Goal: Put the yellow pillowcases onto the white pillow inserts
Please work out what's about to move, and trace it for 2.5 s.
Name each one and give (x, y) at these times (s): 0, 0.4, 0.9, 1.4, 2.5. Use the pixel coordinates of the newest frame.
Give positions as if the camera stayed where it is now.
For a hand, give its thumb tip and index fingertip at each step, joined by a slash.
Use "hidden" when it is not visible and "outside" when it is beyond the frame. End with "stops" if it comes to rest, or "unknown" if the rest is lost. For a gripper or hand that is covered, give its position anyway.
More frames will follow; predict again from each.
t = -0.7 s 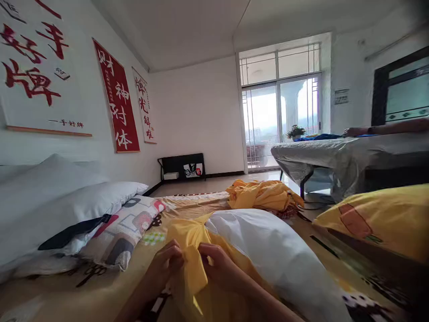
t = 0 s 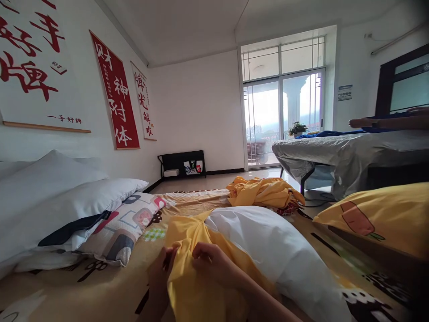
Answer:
yellow pillowcase: (201, 268) (203, 260) (194, 279) (192, 283) (202, 258)
right hand: (191, 265)/(197, 265) (185, 273)/(178, 278) (184, 258)/(185, 256) (178, 252)/(176, 250) (175, 298)/(181, 293)

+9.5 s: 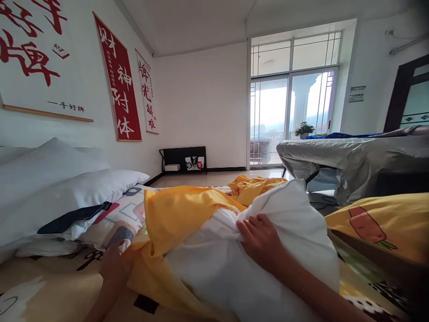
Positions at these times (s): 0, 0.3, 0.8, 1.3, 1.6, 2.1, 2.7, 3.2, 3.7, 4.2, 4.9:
yellow pillowcase: hidden (162, 228) (159, 226) (168, 233) (167, 232) (172, 244) (197, 247) (201, 253) (205, 252) (193, 258) (194, 257)
white pillow insert: (258, 255) (262, 257) (272, 259) (273, 257) (269, 254) (287, 257) (287, 257) (287, 257) (287, 257) (290, 259) (292, 258)
right hand: (245, 225)/(239, 225) (244, 248)/(231, 244) (233, 264)/(223, 242) (225, 258)/(211, 241) (246, 262)/(228, 253) (197, 213)/(199, 209) (216, 202)/(226, 212) (225, 198)/(227, 206) (225, 198)/(224, 202) (197, 250)/(192, 243) (198, 254)/(199, 262)

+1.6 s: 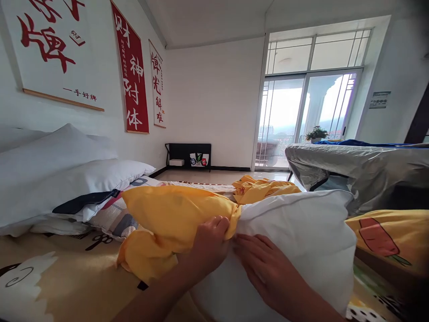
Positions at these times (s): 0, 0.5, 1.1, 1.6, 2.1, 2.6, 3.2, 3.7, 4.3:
yellow pillowcase: (174, 224) (179, 235) (204, 241) (208, 246) (212, 246) (202, 250) stops
white pillow insert: (278, 255) (297, 260) (297, 260) (297, 260) (297, 260) (302, 262) (302, 262) (302, 263) (309, 262)
left hand: (222, 234)/(226, 235) (236, 276)/(241, 267) (175, 215)/(179, 205) (166, 240)/(188, 247) (186, 228)/(189, 234) (192, 231)/(192, 236) (187, 233)/(186, 240) (199, 226)/(199, 215) (196, 240)/(194, 253)
right hand: (254, 260)/(236, 249) (204, 208)/(206, 205) (225, 199)/(235, 210) (234, 196)/(235, 204) (235, 196)/(233, 200) (206, 243)/(202, 236) (206, 247)/(207, 255) (218, 240)/(226, 254) (221, 230)/(226, 205)

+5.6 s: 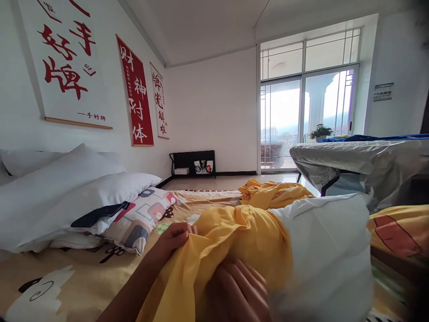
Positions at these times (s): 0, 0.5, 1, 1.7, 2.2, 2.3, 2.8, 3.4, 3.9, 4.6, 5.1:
yellow pillowcase: (218, 246) (217, 244) (218, 244) (214, 250) (207, 250) (207, 250) (208, 252) (211, 261) (219, 261) (217, 250) (216, 251)
white pillow insert: (312, 259) (306, 259) (307, 258) (307, 262) (304, 257) (303, 257) (311, 260) (311, 260) (311, 260) (315, 260) (318, 264)
left hand: (190, 236)/(186, 248) (197, 241)/(193, 251) (198, 231)/(197, 229) (197, 258)/(196, 268) (179, 258)/(177, 269) (173, 254)/(172, 266) (174, 254)/(174, 265) (153, 246)/(151, 256) (190, 272)/(189, 265) (195, 246)/(193, 249) (190, 254)/(191, 273)
right hand: (218, 278)/(215, 276) (206, 274)/(203, 277) (205, 277)/(214, 290) (203, 271)/(204, 268) (219, 244)/(215, 246) (225, 246)/(221, 250) (217, 221)/(210, 215) (219, 209)/(225, 218) (220, 211)/(230, 216) (201, 270)/(201, 261) (201, 283)/(202, 278)

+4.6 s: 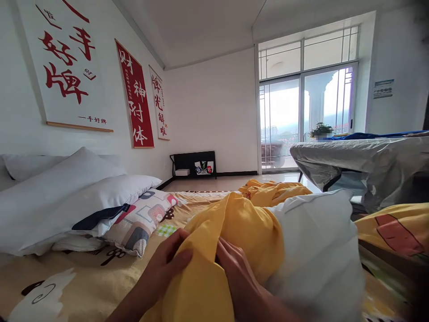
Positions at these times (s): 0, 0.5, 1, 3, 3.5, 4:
yellow pillowcase: (214, 250) (214, 252) (215, 254) (198, 255) (198, 259) (195, 260)
left hand: (193, 247)/(192, 250) (188, 254)/(189, 274) (181, 254)/(176, 266) (144, 223)/(142, 233) (163, 227)/(164, 231) (149, 223)/(149, 230)
right hand: (199, 271)/(199, 262) (198, 284)/(200, 278) (199, 284)/(203, 288) (214, 215)/(214, 220) (188, 228)/(182, 208) (188, 206)/(185, 214)

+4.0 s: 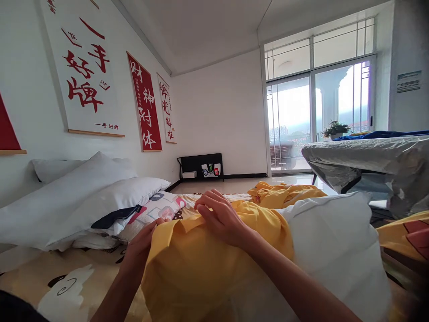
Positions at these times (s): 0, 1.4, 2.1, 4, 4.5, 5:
yellow pillowcase: (208, 259) (203, 255) (195, 245) (187, 220) (191, 208) (186, 231)
white pillow insert: (318, 264) (318, 264) (318, 264) (302, 257) (302, 244) (291, 257)
left hand: (163, 222)/(163, 229) (169, 221)/(165, 219) (162, 194)/(158, 193) unknown
right hand: (199, 206)/(197, 215) (182, 230)/(180, 212) (204, 217)/(211, 209) (249, 205)/(258, 207) (261, 175)/(273, 179) (244, 188)/(244, 188)

